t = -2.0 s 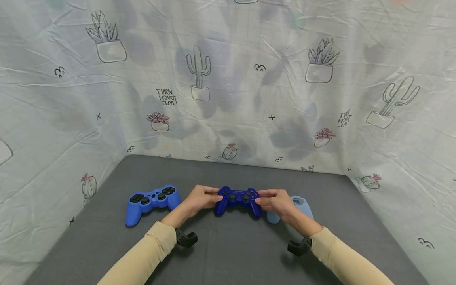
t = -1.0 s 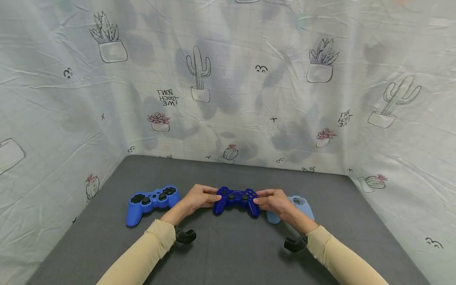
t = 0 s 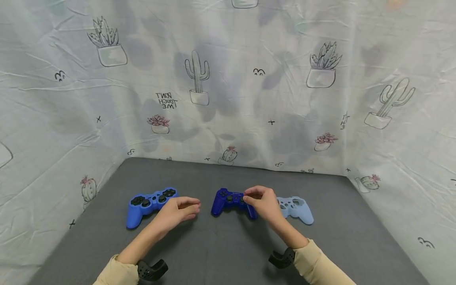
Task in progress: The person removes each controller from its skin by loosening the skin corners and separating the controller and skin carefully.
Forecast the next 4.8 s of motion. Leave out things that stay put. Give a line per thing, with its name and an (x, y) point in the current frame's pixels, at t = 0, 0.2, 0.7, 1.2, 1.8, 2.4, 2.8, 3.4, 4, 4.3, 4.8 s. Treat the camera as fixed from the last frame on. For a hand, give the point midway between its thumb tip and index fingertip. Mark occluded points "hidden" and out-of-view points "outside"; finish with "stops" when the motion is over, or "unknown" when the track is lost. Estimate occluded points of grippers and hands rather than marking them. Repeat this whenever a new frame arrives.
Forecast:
black controller in blue silicone skin: (153, 201) (153, 201) (153, 201) (153, 201) (153, 201) (153, 201) (154, 205) (154, 205) (167, 200) (192, 206) (224, 216)
left hand: (196, 205) (191, 206) (165, 203) (136, 200) (125, 207) (126, 212) (126, 215) (127, 214) (141, 207) (166, 213) (197, 221)
right hand: (242, 198) (233, 200) (211, 204) (200, 200) (187, 200) (178, 206) (177, 208) (176, 209) (190, 207) (215, 211) (243, 219)

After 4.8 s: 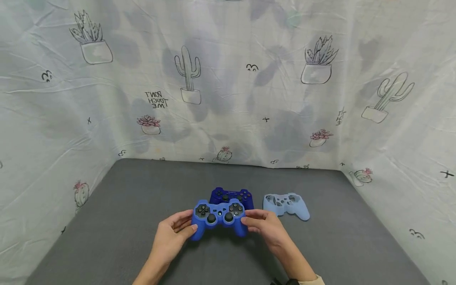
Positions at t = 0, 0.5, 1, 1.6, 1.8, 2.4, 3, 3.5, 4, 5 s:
black controller in blue silicone skin: (219, 215) (233, 223) (232, 223) (233, 224) (232, 224) (232, 226) stops
left hand: (193, 221) (207, 223) (206, 223) (207, 223) (207, 224) (209, 218) (218, 219) (222, 218) (223, 219) (227, 218)
right hand: (239, 218) (253, 225) (250, 226) (251, 228) (252, 228) (251, 229) (253, 230) (254, 229) (249, 221) (243, 218)

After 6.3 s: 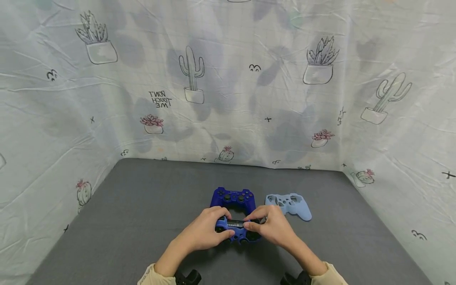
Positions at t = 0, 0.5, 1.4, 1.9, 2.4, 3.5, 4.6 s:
right hand: (241, 225) (241, 223) (246, 217) (253, 216) (256, 218) (268, 223) (267, 225)

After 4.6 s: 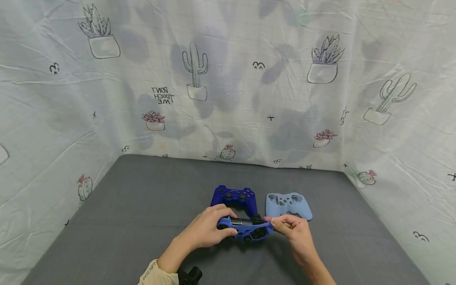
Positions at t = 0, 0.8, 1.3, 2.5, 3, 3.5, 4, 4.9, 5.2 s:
left hand: (235, 229) (236, 228) (235, 227) (233, 221) (234, 222) (233, 225) (234, 223) (221, 213) (214, 211)
right hand: (268, 223) (260, 222) (253, 220) (249, 220) (250, 222) (249, 223) (249, 223) (248, 226) (248, 227)

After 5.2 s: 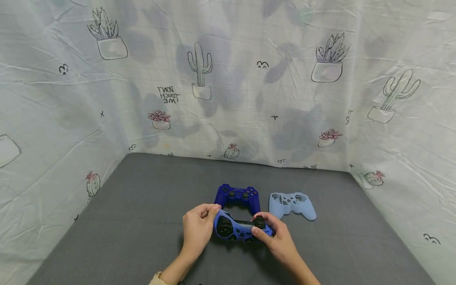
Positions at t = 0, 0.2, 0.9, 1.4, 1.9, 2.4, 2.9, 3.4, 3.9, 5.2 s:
left hand: (217, 208) (217, 210) (226, 216) (225, 216) (219, 216) (213, 220) (217, 221) (217, 219) (218, 217) (213, 215)

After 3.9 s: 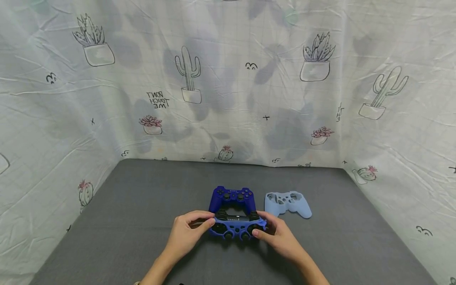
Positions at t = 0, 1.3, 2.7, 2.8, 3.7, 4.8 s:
left hand: (211, 220) (207, 219) (210, 228) stops
right hand: (251, 223) (252, 225) (252, 231) (252, 232) (255, 234) (252, 230)

